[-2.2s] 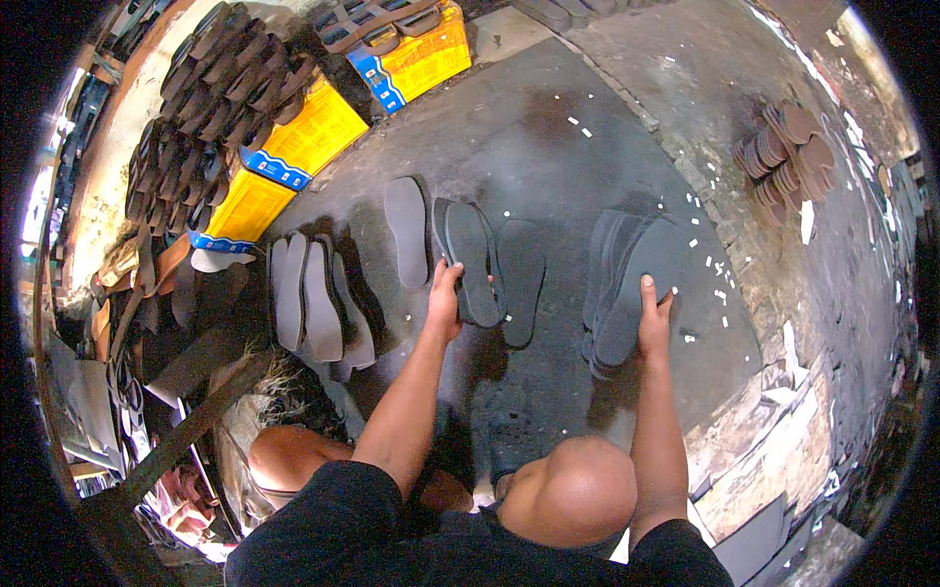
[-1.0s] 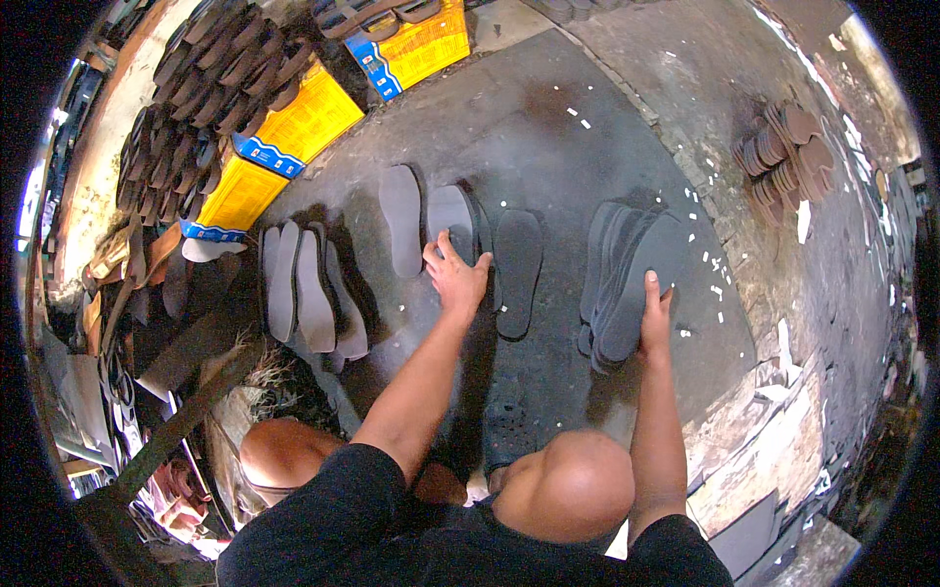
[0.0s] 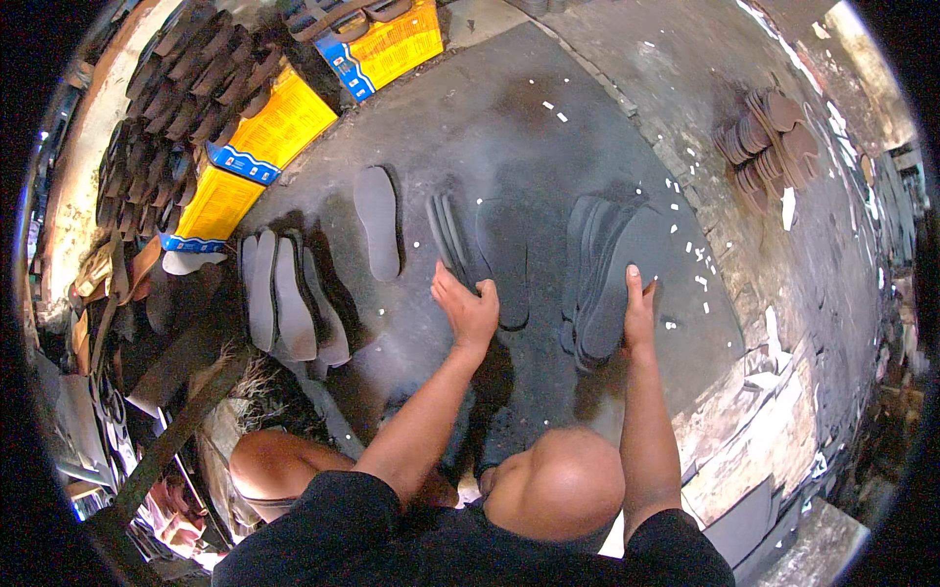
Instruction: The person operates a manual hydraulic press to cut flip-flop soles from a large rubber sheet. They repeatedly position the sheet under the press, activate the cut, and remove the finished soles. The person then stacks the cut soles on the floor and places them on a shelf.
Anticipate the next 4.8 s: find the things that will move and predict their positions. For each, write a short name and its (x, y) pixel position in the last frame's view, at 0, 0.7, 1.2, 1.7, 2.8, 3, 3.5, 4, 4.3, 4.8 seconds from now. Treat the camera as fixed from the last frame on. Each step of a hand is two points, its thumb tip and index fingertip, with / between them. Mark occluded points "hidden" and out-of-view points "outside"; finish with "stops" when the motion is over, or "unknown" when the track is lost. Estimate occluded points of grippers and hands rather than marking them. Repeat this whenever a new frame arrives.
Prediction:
stack of dark rubber soles: (613, 279) (611, 277) (612, 276) (606, 273) (618, 261) (627, 275) (638, 288) (635, 286) (540, 283) (539, 286)
small bunch of dark soles: (457, 244) (454, 226) (468, 227) (460, 258) hidden hidden hidden hidden hidden hidden
left hand: (479, 281)/(438, 260) (476, 265)/(432, 249) (488, 264)/(445, 239) (392, 246)/(353, 221) (626, 281)/(581, 242) (614, 255)/(578, 243) (621, 280)/(578, 256) (608, 277)/(568, 249) (519, 279)/(470, 261) (515, 289)/(473, 259)
right hand: (634, 269)/(651, 275) (631, 266)/(647, 269) (638, 266)/(650, 275) (632, 263)/(646, 272) (670, 271)/(628, 263) (671, 272)/(637, 269) (700, 294)/(672, 289) (699, 291)/(665, 285) (612, 280)/(602, 283) (568, 289)/(587, 278)

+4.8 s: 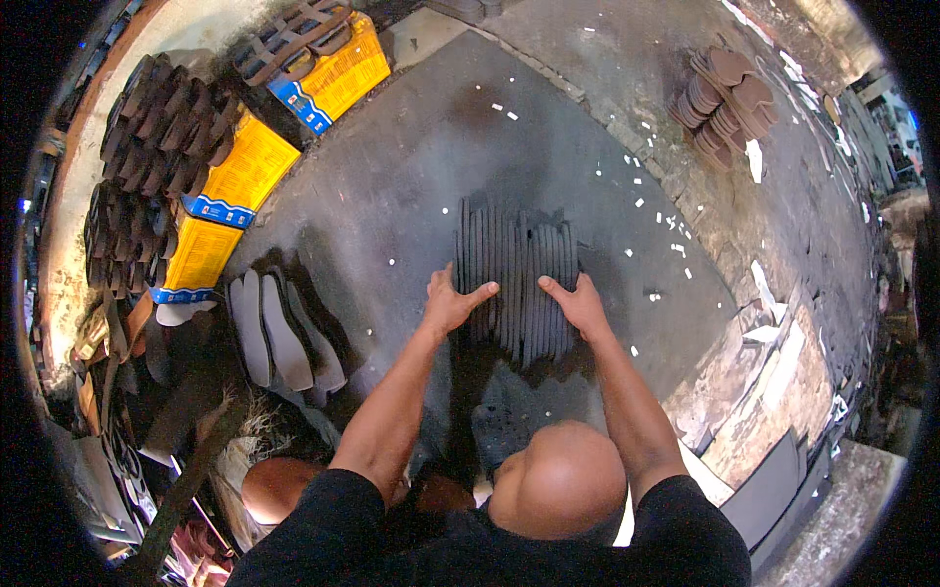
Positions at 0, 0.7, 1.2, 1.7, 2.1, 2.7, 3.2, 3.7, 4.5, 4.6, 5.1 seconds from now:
stack of dark rubber soles: (517, 282) (504, 251) (495, 265) (498, 263) (500, 240) (493, 240) (490, 247) (530, 189) (514, 183) stops
stack of gray rubber soles: (282, 332) (282, 332) (282, 332) (282, 332) (282, 332) (282, 332) (282, 332) (282, 332) (310, 314) (348, 312) (384, 353)
left hand: (493, 289)/(450, 268) (469, 286)/(423, 236) (461, 271)/(420, 262) (474, 283)/(426, 254) (471, 281)/(433, 242) (457, 260)/(419, 243) (463, 268)/(427, 254) (488, 214)/(504, 224) (288, 314)/(262, 320) (331, 304)/(299, 289) (336, 304)/(297, 307)
right hand: (545, 279)/(563, 267) (534, 295)/(568, 235) (534, 255)/(571, 250) (530, 273)/(557, 251) (536, 283)/(580, 227) (526, 257)/(568, 242) (518, 264)/(556, 246) (546, 173)/(566, 167) (419, 337)/(408, 299) (406, 346)/(395, 312) (450, 265)/(430, 222)

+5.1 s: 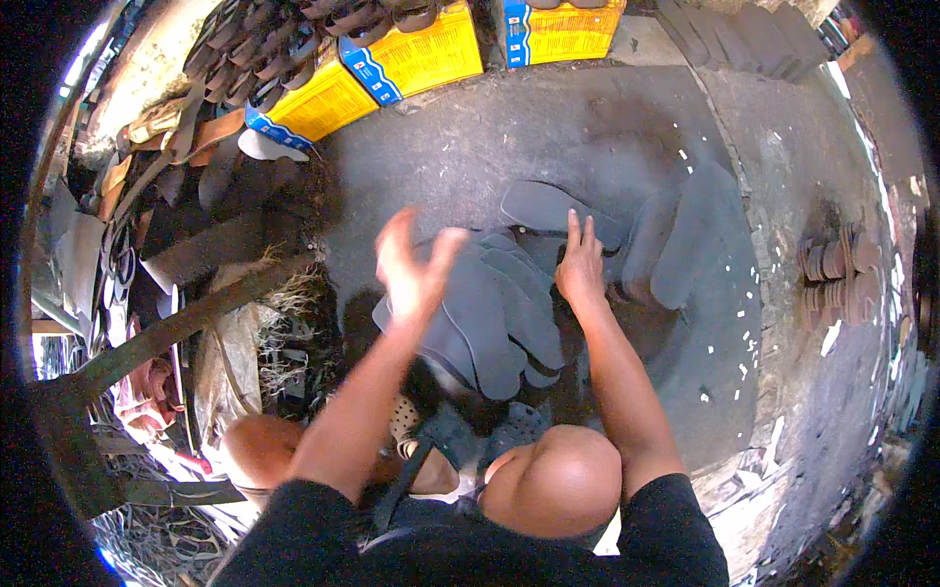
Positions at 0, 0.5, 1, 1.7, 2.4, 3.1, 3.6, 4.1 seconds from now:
stack of gray rubber soles: (477, 313) (462, 278) (471, 246) (476, 239) (468, 235) (497, 231) (507, 242) (497, 243)
small bunch of gray soles: (551, 210) (534, 190) (533, 239) (562, 211) (534, 227) (576, 335) (657, 398) (691, 352)
left hand: (461, 239)/(411, 215) (465, 271)/(424, 295) (498, 258)/(435, 257) (501, 265)/(429, 240) (509, 265)/(447, 224) (516, 266)/(452, 228) (505, 266)/(448, 224) (498, 267)/(432, 230)
right hand: (567, 262)/(575, 214) (528, 249)/(568, 224) (533, 267)/(573, 256) (557, 264)/(590, 237) (531, 261)/(587, 241) (567, 376)/(613, 346) (614, 411)/(651, 404) (680, 356)/(705, 351)

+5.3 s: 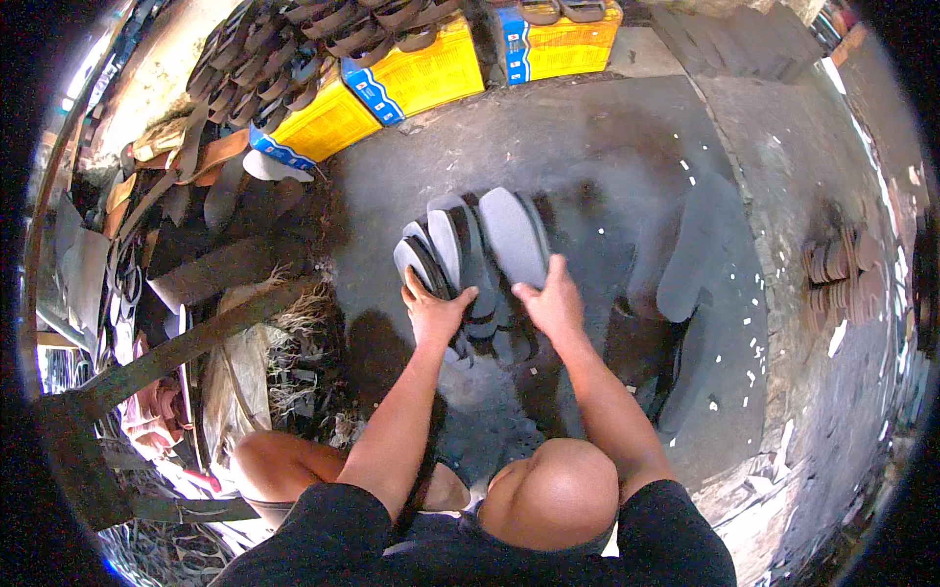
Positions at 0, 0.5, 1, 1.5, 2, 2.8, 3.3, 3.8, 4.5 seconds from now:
stack of gray rubber soles: (448, 264) (419, 266) (433, 280) (441, 275) (490, 231) (514, 286) (516, 268) (780, 341) (680, 349)
small bunch of gray soles: (515, 242) (472, 258) (477, 248) (506, 242) hidden hidden hidden hidden hidden
left hand: (474, 292)/(403, 269) (449, 293)/(388, 274) (457, 297)/(420, 281) (464, 304)/(421, 286) (500, 284)/(430, 249) (503, 294)/(461, 286) (504, 305)/(463, 290) (776, 396)/(807, 323) (682, 390)/(687, 334)
right hand: (520, 287)/(554, 262) (467, 288)/(521, 254) (473, 274)/(493, 270) (492, 311)/(554, 257) (504, 280)/(541, 231) (524, 294)/(570, 278) (520, 304)/(555, 284) (822, 353)/(809, 328) (704, 378)/(678, 369)

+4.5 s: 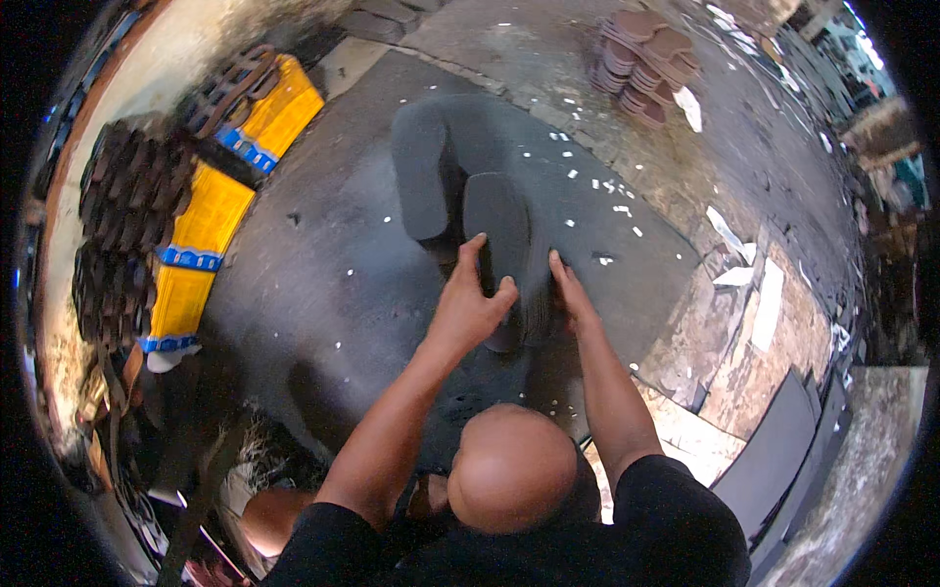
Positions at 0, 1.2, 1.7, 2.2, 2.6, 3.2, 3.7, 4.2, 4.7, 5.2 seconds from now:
stack of gray rubber soles: (502, 249) (326, 307) (321, 304) (338, 311) (343, 309) (316, 297) (338, 306) (261, 276) (505, 108) (507, 184)
left hand: (506, 280)/(475, 237) (316, 332)/(279, 336) (336, 348)/(290, 333) (319, 334)/(295, 347) (332, 332)/(299, 334) (319, 333)/(284, 327) (331, 336)/(305, 345) (211, 337)/(222, 325) (506, 134)/(477, 94) (530, 206)/(506, 173)
right hand: (556, 249)/(544, 261) (366, 310)/(379, 259) (357, 316)/(356, 249) (350, 290)/(388, 262) (364, 295)/(386, 263) (355, 306)/(358, 249) (362, 300)/(380, 264) (291, 264)/(314, 227) (562, 154)/(541, 157) (535, 208)/(527, 217)

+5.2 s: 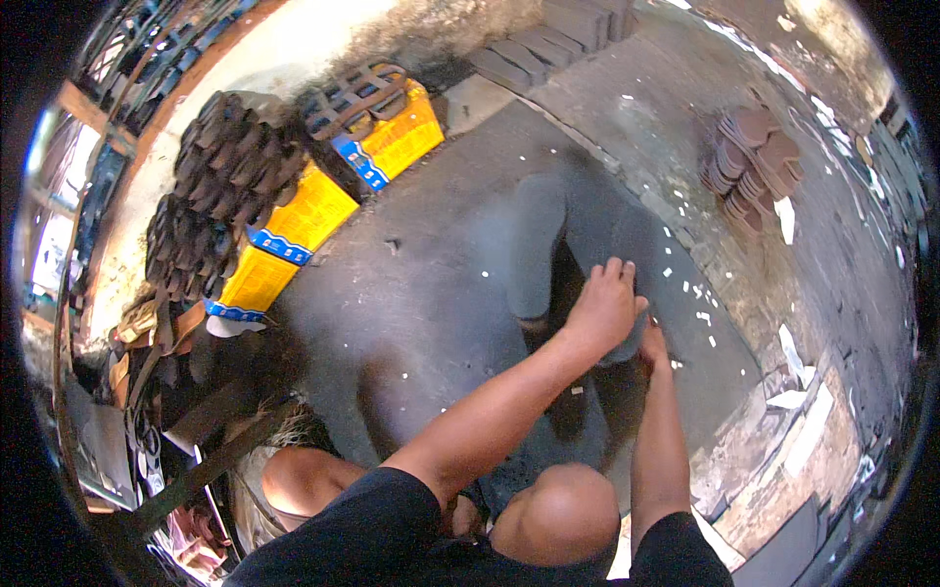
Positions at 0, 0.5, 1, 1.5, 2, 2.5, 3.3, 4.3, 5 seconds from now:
stack of dark rubber soles: (535, 249) (540, 243) (550, 242) (557, 211) (576, 25) outside (560, 12) (551, 19) outside
stack of gray rubber soles: (624, 271) (609, 264) (607, 263) (625, 254) (659, 158) (664, 53) (598, 51) (575, 44) (571, 34)
left hand: (642, 305)/(629, 267) (502, 261)/(504, 263) (531, 262)/(549, 272) (531, 255)/(556, 271) (546, 137)/(580, 159) (588, 25)/(614, 46) (556, 54)/(565, 62) (554, 62)/(561, 61) (535, 11)/(533, 26)
right hand: (641, 300)/(630, 304) (631, 279)/(623, 284) (618, 284)/(611, 282) (630, 285)/(616, 282) (684, 187)/(656, 185) (685, 48)/(669, 66) (603, 44)/(599, 59) (600, 46)/(587, 47) (611, 37)/(591, 43)

